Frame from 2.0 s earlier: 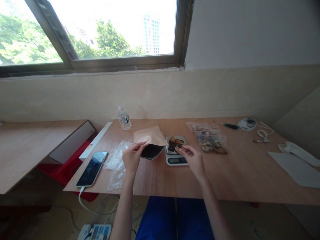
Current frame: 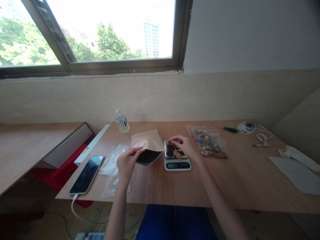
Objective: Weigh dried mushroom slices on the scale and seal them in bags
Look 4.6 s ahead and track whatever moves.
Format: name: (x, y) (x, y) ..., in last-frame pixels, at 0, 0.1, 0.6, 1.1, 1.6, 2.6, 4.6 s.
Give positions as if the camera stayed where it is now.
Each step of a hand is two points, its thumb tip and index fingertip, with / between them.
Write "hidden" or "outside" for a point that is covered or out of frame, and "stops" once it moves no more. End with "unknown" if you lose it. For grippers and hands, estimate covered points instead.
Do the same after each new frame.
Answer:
left hand: (142, 150)/(142, 148) (142, 150)/(142, 148) (140, 149)/(140, 147) (138, 148)/(139, 146) (138, 145)/(138, 143) (138, 152)/(140, 149) (141, 149)/(141, 146)
right hand: (172, 141)/(170, 141) (174, 143)/(172, 141) (170, 150)/(165, 147) (169, 150)/(166, 150) (176, 175)/(171, 173) (163, 189)/(157, 189) (143, 154)/(138, 153)

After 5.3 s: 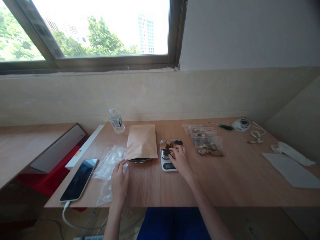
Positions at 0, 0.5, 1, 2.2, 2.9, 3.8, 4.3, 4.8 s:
clear zip bag: (106, 191) (106, 191) (104, 193) (114, 165) (152, 169) (158, 166) (161, 168) (164, 169)
pile of dried mushroom slices: (169, 147) (169, 147) (169, 147) (169, 147) (169, 147) (169, 147) (175, 147) (176, 150)
dark mushroom slice: (178, 142) (178, 142) (184, 142) (202, 165) stops
left hand: (128, 167)/(129, 160) (126, 174)/(125, 168) (126, 174)/(125, 169) (111, 166)/(111, 165) (142, 164)/(142, 164) (149, 156)/(149, 158) (153, 156)/(153, 159) (155, 155)/(155, 158)
right hand: (171, 155)/(170, 150) (167, 154)/(167, 150) (185, 145)/(184, 140) (178, 160)/(172, 153) (161, 168)/(159, 163) (175, 150)/(182, 147) (179, 149)/(182, 149) (161, 157)/(163, 154)

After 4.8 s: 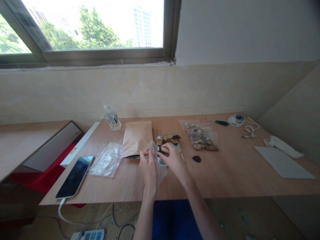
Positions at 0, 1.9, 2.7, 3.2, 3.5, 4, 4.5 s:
pile of dried mushroom slices: (167, 143) (160, 146) (152, 164) stops
left hand: (151, 150)/(151, 154) (149, 151)/(149, 155) (146, 151)/(145, 157) stops
right hand: (157, 153)/(159, 149) (165, 145)/(161, 145) (161, 140)/(160, 133) (165, 141)/(163, 141) (163, 138)/(160, 137) (158, 137)/(154, 134) (157, 141)/(155, 140)

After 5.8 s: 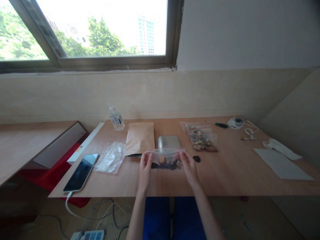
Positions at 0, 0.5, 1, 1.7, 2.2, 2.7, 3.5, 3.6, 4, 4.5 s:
left hand: (152, 154)/(152, 151) (157, 156)/(158, 154) (158, 155)/(158, 155) (156, 156)/(156, 157) (156, 156)/(156, 155) (156, 155)/(157, 154) (158, 156)/(159, 154) (159, 156)/(159, 155) stops
right hand: (180, 153)/(176, 153) (187, 153)/(182, 155) (186, 155)/(184, 154) (186, 154)/(184, 153) (185, 153)/(183, 152) (182, 153)/(180, 152) (184, 154)/(182, 153) (183, 154)/(182, 153) (180, 155)/(179, 154) (181, 155)/(179, 155)

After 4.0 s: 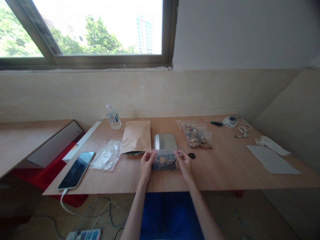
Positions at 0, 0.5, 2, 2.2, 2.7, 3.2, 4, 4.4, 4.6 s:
left hand: (155, 154)/(155, 154) (155, 154)/(156, 154) (155, 156)/(156, 155) (155, 156)/(155, 155) (154, 157)/(155, 155) (155, 158)/(155, 156) (157, 159)/(157, 157) (157, 160)/(158, 158) (158, 162)/(159, 160)
right hand: (176, 152)/(175, 151) (176, 153)/(175, 152) (175, 153)/(174, 153) (176, 152)/(175, 152) (176, 154)/(174, 154) (174, 154)/(173, 154) (170, 157)/(169, 157) (170, 159)/(168, 158) (169, 161)/(167, 161)

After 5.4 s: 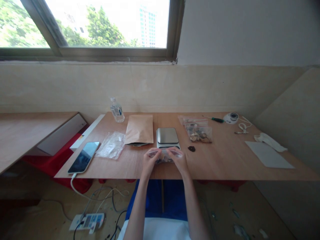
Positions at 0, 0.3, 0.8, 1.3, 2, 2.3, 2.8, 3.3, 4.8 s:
clear zip bag: (165, 156) (164, 156) (164, 156) (167, 155) (192, 141) (200, 136) stops
pile of dried mushroom slices: (165, 159) (164, 160) (164, 159) (167, 159) (191, 144) (198, 140) (201, 138) stops
dark mushroom slice: (191, 148) (191, 148) (191, 148) (191, 148) (191, 148) (191, 148) (191, 148) (175, 135) (170, 135)
left hand: (160, 152)/(161, 151) (162, 154)/(163, 152) (160, 151)/(161, 150) (156, 145)/(164, 150) (135, 144)/(137, 133) (129, 144)/(133, 138) (131, 130)/(132, 127) (132, 133)/(134, 133) (136, 138)/(134, 143)
right hand: (168, 151)/(166, 151) (166, 152)/(164, 152) (166, 150)/(164, 150) (174, 145)/(173, 145) unknown

